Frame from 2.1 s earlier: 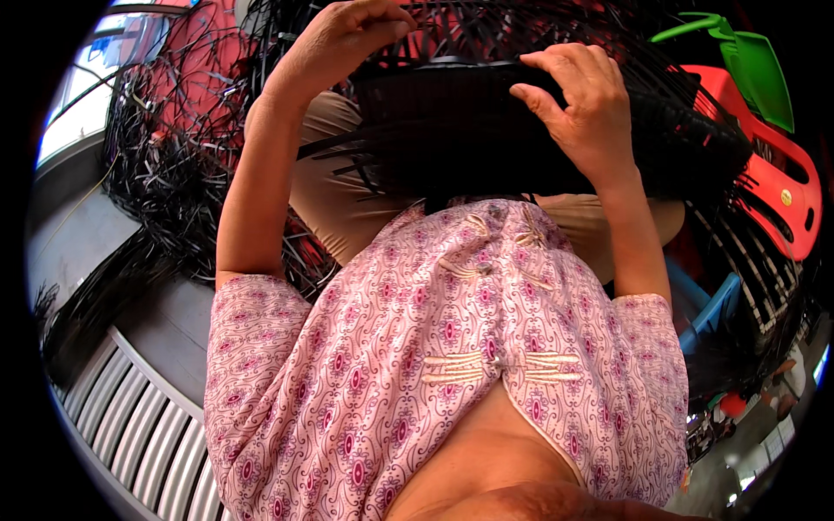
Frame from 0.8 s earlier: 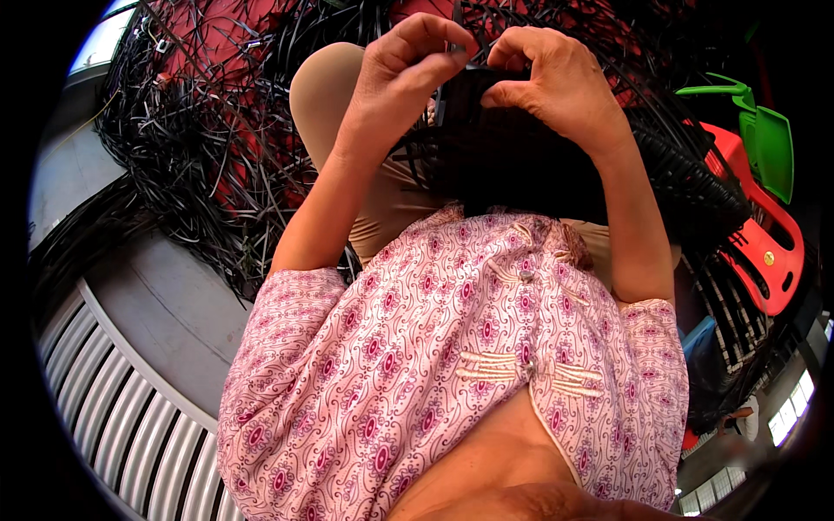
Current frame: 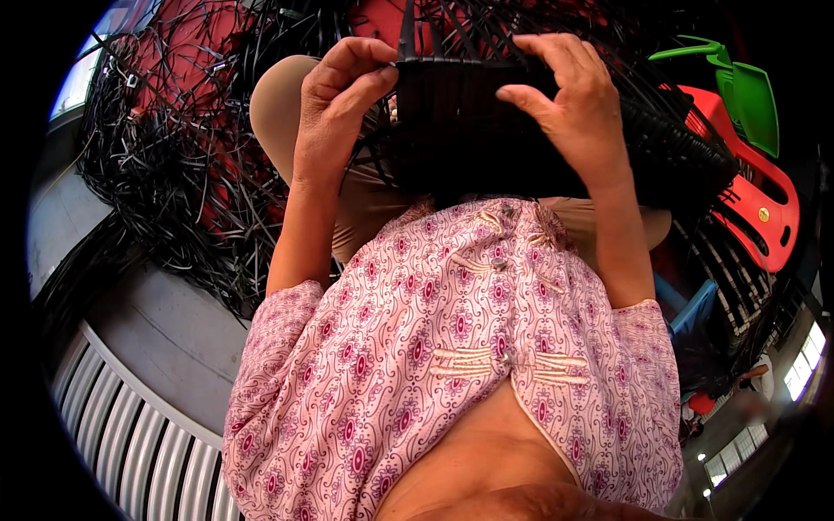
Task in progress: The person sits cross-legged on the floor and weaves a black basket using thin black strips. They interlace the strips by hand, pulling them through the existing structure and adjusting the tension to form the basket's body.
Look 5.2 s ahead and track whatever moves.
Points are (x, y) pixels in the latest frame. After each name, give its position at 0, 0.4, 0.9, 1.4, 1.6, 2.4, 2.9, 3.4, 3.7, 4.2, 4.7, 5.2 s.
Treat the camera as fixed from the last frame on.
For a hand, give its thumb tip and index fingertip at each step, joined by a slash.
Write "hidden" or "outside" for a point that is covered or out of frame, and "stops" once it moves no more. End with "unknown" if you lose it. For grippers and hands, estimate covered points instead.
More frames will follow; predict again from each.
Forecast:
black woven panel: (534, 130) (535, 134) (532, 135) (533, 138) (534, 137) (527, 142) (529, 152) (537, 142) (539, 140) (542, 126) (571, 116) (610, 119)
left hand: (388, 71)/(390, 57) (386, 72)/(390, 58) (388, 71)/(390, 57) (387, 72)/(392, 59) (388, 75)/(392, 61) (385, 87)/(390, 70) (383, 104)/(384, 87) (374, 117)/(377, 98) (370, 106)/(373, 86) (467, 133)/(480, 92) (492, 121)/(504, 79) (492, 107)/(497, 59)
right hand: (503, 87)/(515, 45) (518, 93)/(522, 63) (521, 90)/(531, 60) (522, 95)/(535, 67) (523, 99)/(536, 71) (523, 98)/(540, 81) (522, 120)/(529, 120) (557, 143)/(578, 122) (550, 144)/(574, 122) (515, 132)/(543, 93) (568, 127)/(601, 102) (636, 124)/(671, 114)

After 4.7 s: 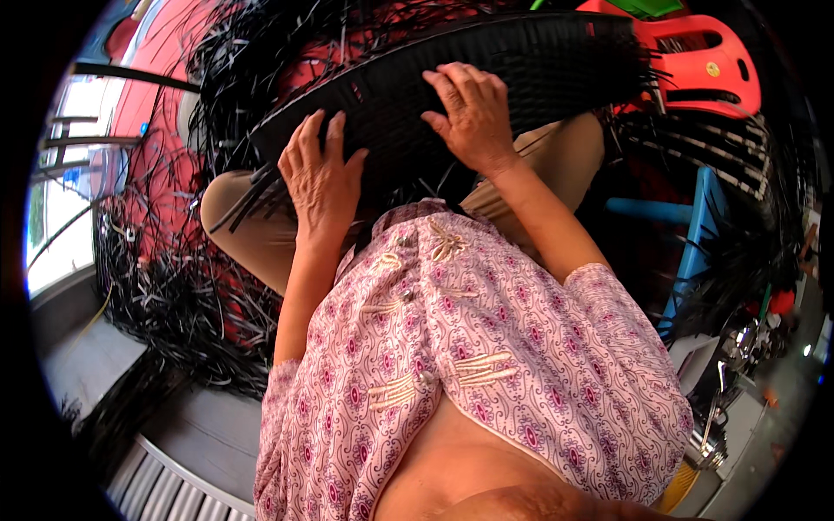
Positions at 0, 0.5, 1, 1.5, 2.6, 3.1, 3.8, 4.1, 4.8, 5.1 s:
black woven panel: (417, 104) (450, 84) (445, 81) (446, 65) (339, 103) (405, 100) (385, 109) (397, 112) (445, 126) (461, 130)
left hand: (359, 150)/(341, 114) (354, 140)/(326, 104) (350, 128)/(323, 93) (334, 109)/(311, 73) (438, 95)/(437, 55) (437, 103)/(434, 61) (517, 94)/(519, 52) unknown
right hand: (429, 114)/(433, 75) (488, 68)/(515, 35) (543, 44)/(564, 20) (628, 41)/(640, 53) (551, 146)/(563, 143) (498, 123)/(528, 93) (682, 192)/(696, 190) (721, 302)/(726, 318) (602, 210)/(604, 192) (584, 211)/(585, 197)

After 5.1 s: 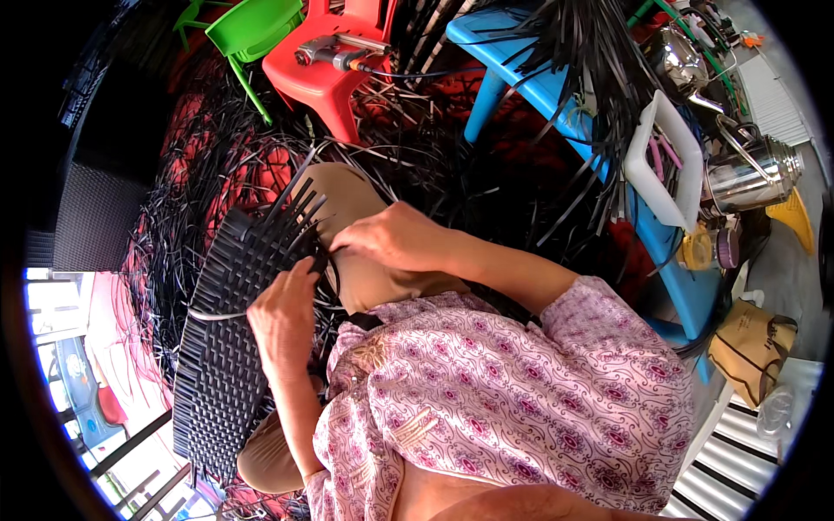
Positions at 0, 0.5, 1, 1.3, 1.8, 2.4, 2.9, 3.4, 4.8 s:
long black weaving strip: hidden hidden hidden hidden hidden hidden hidden (175, 279) (168, 309)
short black weaving strip: (235, 315) (226, 269) hidden hidden hidden hidden hidden hidden hidden
left hand: (308, 275)/(302, 257) (299, 258)/(294, 224) (251, 258)/(252, 256) (236, 258)/(232, 253) (237, 266)/(233, 260) (236, 267)/(232, 261) (241, 259)/(238, 258) (204, 273)/(199, 260) (176, 306)/(185, 289)
right hand: (356, 251)/(343, 244) (356, 240)/(353, 233) (385, 225)/(382, 233) (430, 198)/(429, 206) (403, 166)/(406, 157) (375, 39)/(372, 44) unknown

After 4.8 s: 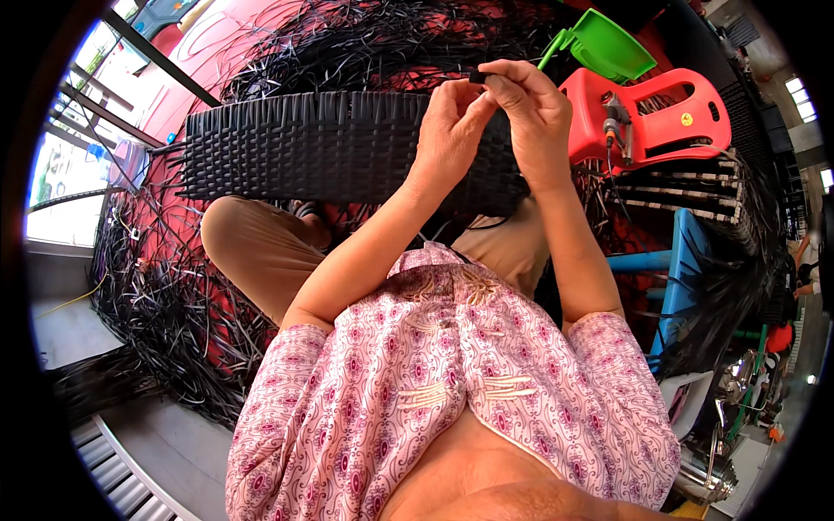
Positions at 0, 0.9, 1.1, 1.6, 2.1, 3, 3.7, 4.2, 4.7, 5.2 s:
long black weaving strip: (480, 77) (340, 52) (349, 41) (409, 67) (411, 79) (415, 97) (405, 63) (411, 91) (398, 125) (385, 142)
left hand: (483, 86)/(482, 90) (195, 56)/(202, 50) (131, 94)/(132, 96) (133, 126)/(136, 129) (160, 140)/(158, 140) (169, 128)/(172, 138) (164, 138)/(171, 139) (163, 145)/(165, 145) (155, 149)/(158, 148) (172, 144)/(174, 144)
right hand: (495, 76)/(489, 70) (549, 145)/(546, 143) (621, 136)/(613, 134) (623, 117)/(614, 114) (604, 139)/(601, 140) (654, 144)/(648, 137) (721, 131)/(715, 131) (707, 144)/(704, 143) (715, 143)/(711, 148) (494, 155)/(477, 143)

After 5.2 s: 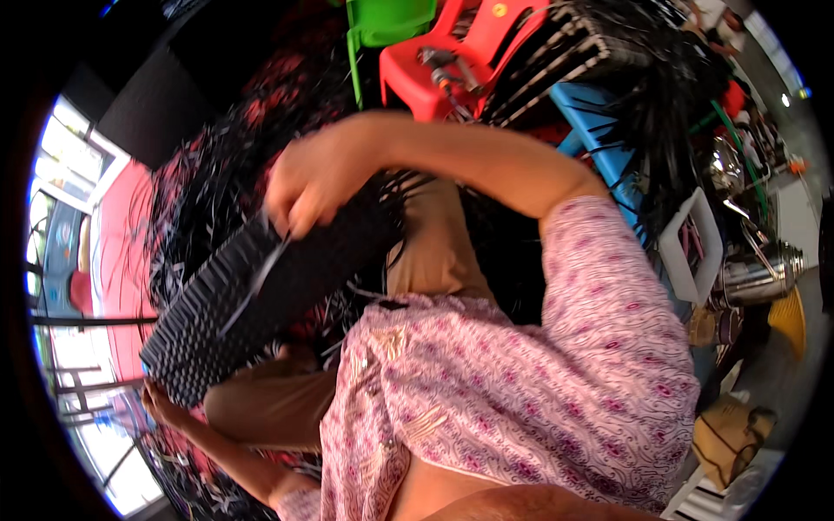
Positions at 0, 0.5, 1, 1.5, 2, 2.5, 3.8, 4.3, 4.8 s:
long black weaving strip: (267, 267) (321, 206) (333, 196) (241, 324) (321, 210) (275, 236) (283, 275) hidden hidden
left hand: (146, 381)/(148, 379) (156, 375)/(162, 381) (161, 377)/(166, 388) (162, 382)/(164, 392) (164, 379)/(164, 388) (165, 372)/(164, 384) (167, 377)/(165, 385) (168, 378)/(165, 382) (165, 397)/(169, 400)
right hand: (308, 238)/(297, 234) outside (636, 52)/(631, 53) (373, 295)/(354, 281) (653, 47)/(652, 45) (679, 76)/(677, 76) (738, 351)/(693, 314) (721, 308)/(677, 296) (739, 255)/(701, 236)

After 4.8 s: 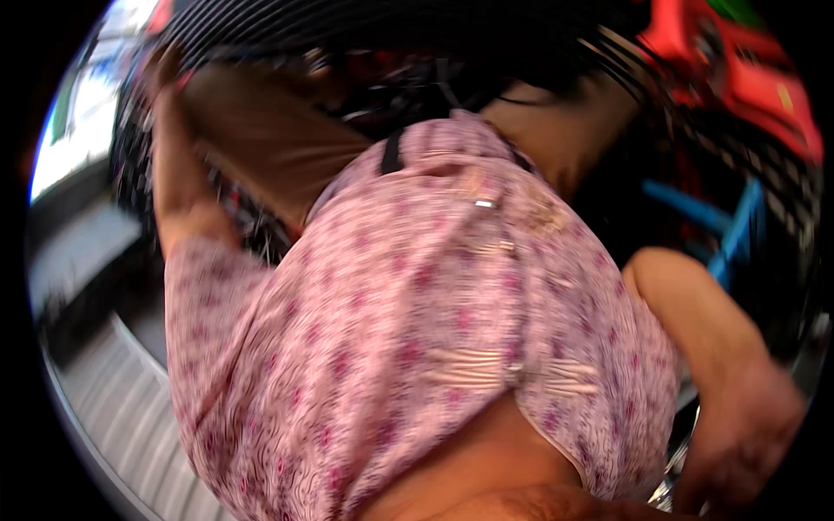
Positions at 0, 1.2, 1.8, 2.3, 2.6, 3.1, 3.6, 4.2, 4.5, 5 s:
long black weaving strip: hidden outside outside outside outside outside outside (382, 11) (364, 6) (259, 78)
thin black weaving strip: hidden hidden hidden (676, 203) (674, 173) hidden hidden hidden hidden hidden
thin black weaving strip: hidden hidden hidden hidden hidden hidden (604, 233) (645, 160) outside (338, 29)
left hand: (174, 45)/(175, 50) (148, 78)/(142, 78) (157, 64)/(153, 72) (166, 69)/(159, 61) (161, 78)/(157, 68) (142, 74)/(144, 85) (131, 75)/(135, 87) (151, 43)/(154, 39) outside (252, 99)/(257, 68)

